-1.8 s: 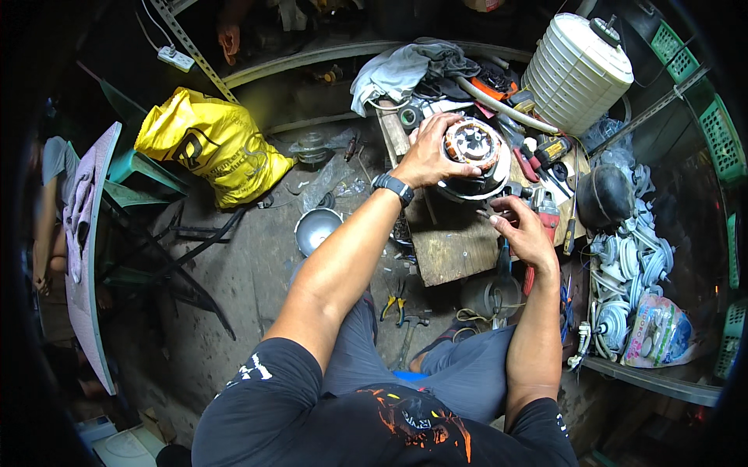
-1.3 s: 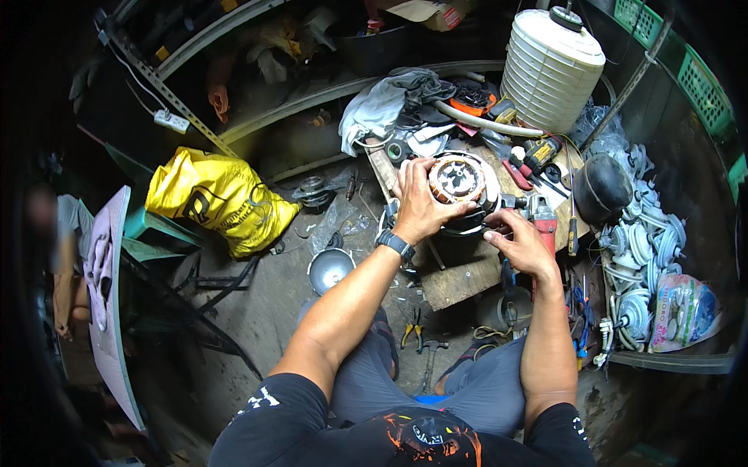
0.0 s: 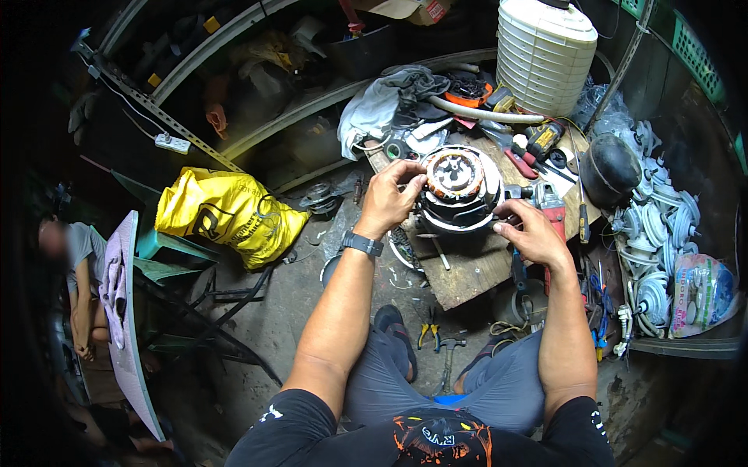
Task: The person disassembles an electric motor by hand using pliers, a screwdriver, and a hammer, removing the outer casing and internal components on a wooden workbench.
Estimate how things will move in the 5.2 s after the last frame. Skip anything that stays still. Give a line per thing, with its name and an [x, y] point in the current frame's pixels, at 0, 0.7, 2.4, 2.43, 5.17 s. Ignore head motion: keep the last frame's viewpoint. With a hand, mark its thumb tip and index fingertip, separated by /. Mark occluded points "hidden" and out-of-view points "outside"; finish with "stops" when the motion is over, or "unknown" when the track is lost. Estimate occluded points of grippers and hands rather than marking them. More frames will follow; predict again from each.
left hand: [423, 178]/[421, 171] [440, 186]/[428, 156] [433, 196]/[418, 158] [433, 197]/[417, 159] unknown
right hand: [497, 228]/[498, 213] [556, 182]/[557, 176] [587, 310]/[599, 295] [587, 303]/[598, 288] unknown

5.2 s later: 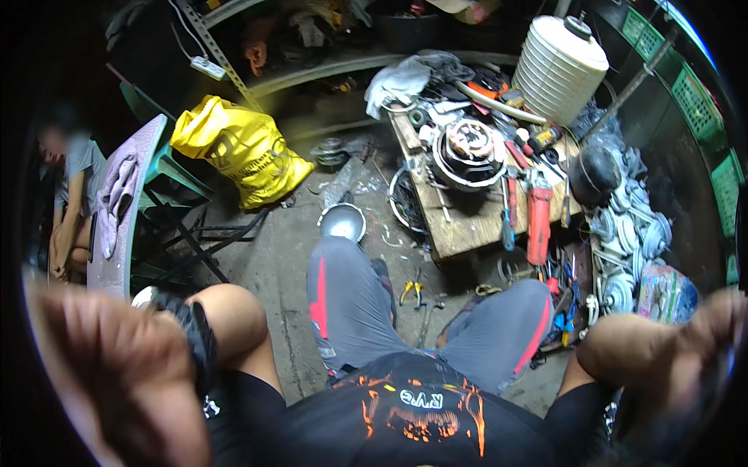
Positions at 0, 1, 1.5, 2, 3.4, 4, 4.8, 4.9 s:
blue safety glasses: hidden [468, 202] [505, 202] [638, 183] hidden hidden hidden hidden
right hand: [675, 352]/[700, 352] [508, 215]/[502, 197] [535, 226]/[532, 208] [645, 226]/[646, 220] unknown

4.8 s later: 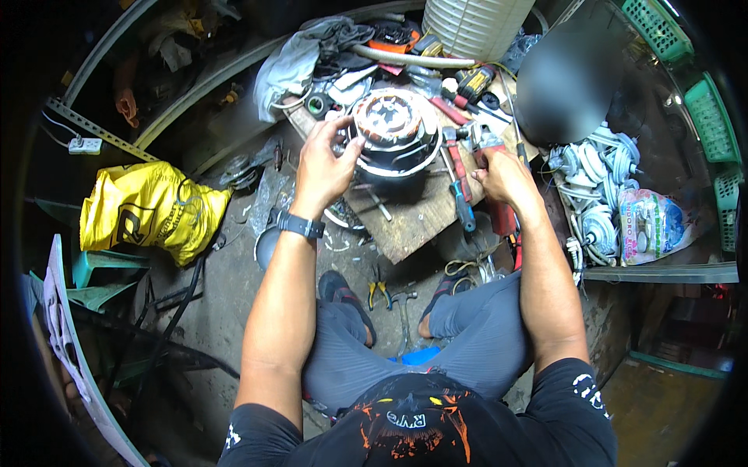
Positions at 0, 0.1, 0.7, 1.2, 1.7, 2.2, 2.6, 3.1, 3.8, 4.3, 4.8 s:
red angle grinder with cord: [497, 187] [497, 187] [497, 187] [497, 187] [497, 187] [497, 187] [508, 158] [498, 160] [520, 132] [539, 276] [499, 68]
clear plastic bag: hidden hidden [503, 311] [466, 310] [502, 324] [521, 351] stops
left hand: [360, 141]/[349, 120] [363, 142]/[352, 118] [322, 141]/[316, 120] [277, 150]/[270, 135] [334, 194]/[334, 182] [430, 242]/[429, 227] [463, 218]/[463, 199] [522, 179]/[508, 153] [516, 201]/[475, 72] [474, 313]/[488, 213] [515, 118]/[459, 53]
right hand: [477, 173]/[487, 164] [495, 163]/[510, 155] [541, 302]/[543, 301] [459, 337]/[466, 341] [519, 330]/[527, 332] [496, 214]/[518, 195] [491, 187]/[519, 171] [487, 223]/[530, 168] [593, 176]/[611, 159] [660, 137]/[663, 137] [515, 290]/[502, 265]

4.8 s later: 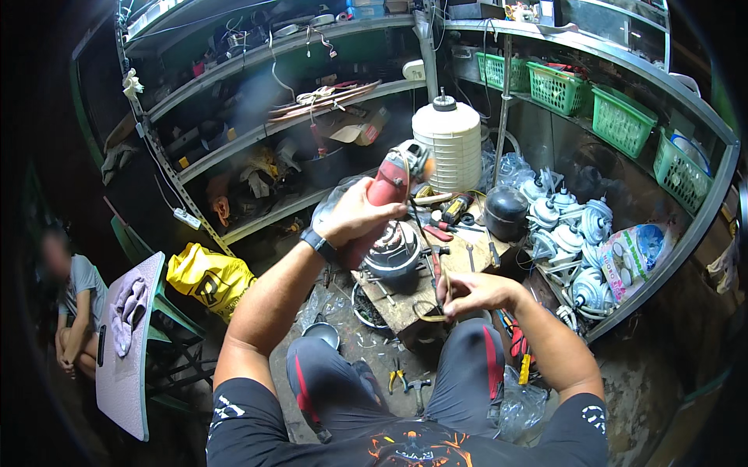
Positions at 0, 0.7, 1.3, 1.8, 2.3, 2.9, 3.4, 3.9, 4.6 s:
red angle grinder with cord: [386, 193] [399, 254] [363, 258] [349, 216] [388, 279] [400, 229] [390, 191] [359, 173] [369, 187]
left hand: [404, 210]/[388, 191] [375, 284]/[390, 240] [344, 276]/[359, 244] [348, 244]/[334, 209] [375, 322]/[388, 256] [407, 260]/[391, 220] [396, 198]/[392, 192] [368, 162]/[352, 164] [380, 174]/[371, 177]
right hand: [444, 307]/[440, 299] [435, 217]/[440, 216] [424, 192]/[438, 187] [407, 296]/[412, 287] [406, 276]/[400, 274] [399, 248]/[403, 251] [387, 243]/[389, 232] [404, 254]/[409, 251] [415, 253]/[419, 251]

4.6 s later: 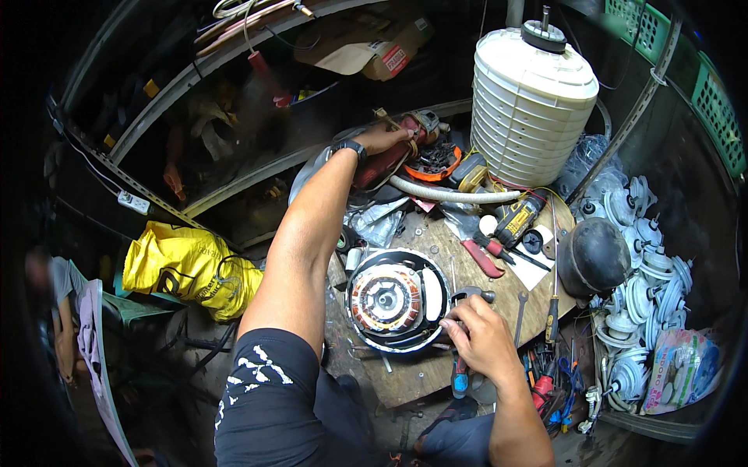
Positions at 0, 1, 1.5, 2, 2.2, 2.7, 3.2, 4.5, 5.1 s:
red angle grinder with cord: [392, 152] [396, 129] [374, 147] [399, 128] [376, 154] stops
left hand: [414, 132]/[400, 128] [418, 148]/[422, 143] [425, 154]/[428, 151] [410, 159]/[417, 147] [368, 200]/[378, 185] [334, 240]/[330, 227] [356, 291]/[357, 276] [377, 302]/[370, 282] [379, 305]/[373, 283]
right hand: [445, 324]/[453, 319] [443, 321]/[448, 315] [442, 322]/[448, 317] [445, 323]/[452, 316] [427, 334]/[435, 326] [448, 312]/[457, 304] [479, 264]/[487, 255] [463, 144]/[465, 136] [462, 133]/[464, 128]

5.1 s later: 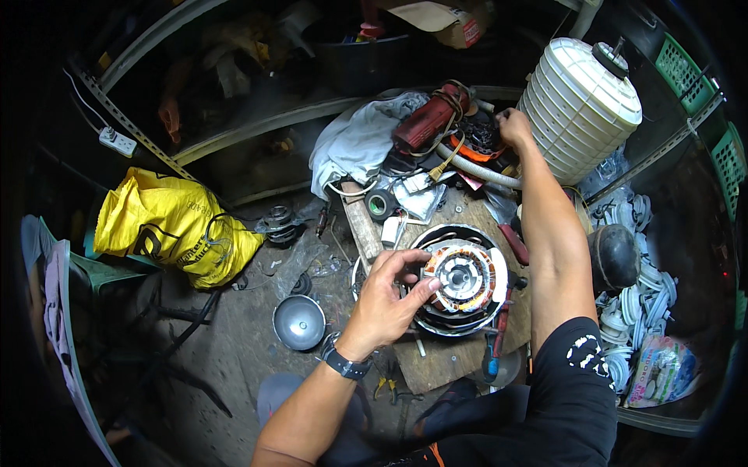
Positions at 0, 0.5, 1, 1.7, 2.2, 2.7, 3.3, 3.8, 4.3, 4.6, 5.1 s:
electric motor with copper windings in black casing: [459, 279] [459, 279] [459, 279] [459, 279] [459, 279] [458, 287] [465, 293] [469, 291] [465, 293] [458, 292] [469, 297]
red utility knife: [513, 243] [513, 243] [513, 243] [513, 243] [513, 243] [513, 243] [512, 239] [548, 263] [508, 319] [496, 326] [502, 340]
left hand: [438, 285]/[427, 259] [437, 280]/[423, 254] [429, 287]/[417, 261] [422, 272]/[406, 237] [437, 292]/[412, 231] [450, 293]/[422, 219] [461, 304]/[436, 240] [491, 309]/[484, 248] [467, 300]/[447, 231] [460, 304]/[439, 225] [467, 300]/[442, 242]
right hand: [497, 117]/[499, 113] [511, 105]/[503, 108] [513, 158]/[521, 157] [504, 337]/[514, 312] [515, 329]/[523, 313] [528, 318]/[533, 310] [510, 250]/[522, 234] [559, 265]/[557, 266] [500, 323]/[510, 297] [480, 336]/[502, 298] [485, 344]/[509, 306]

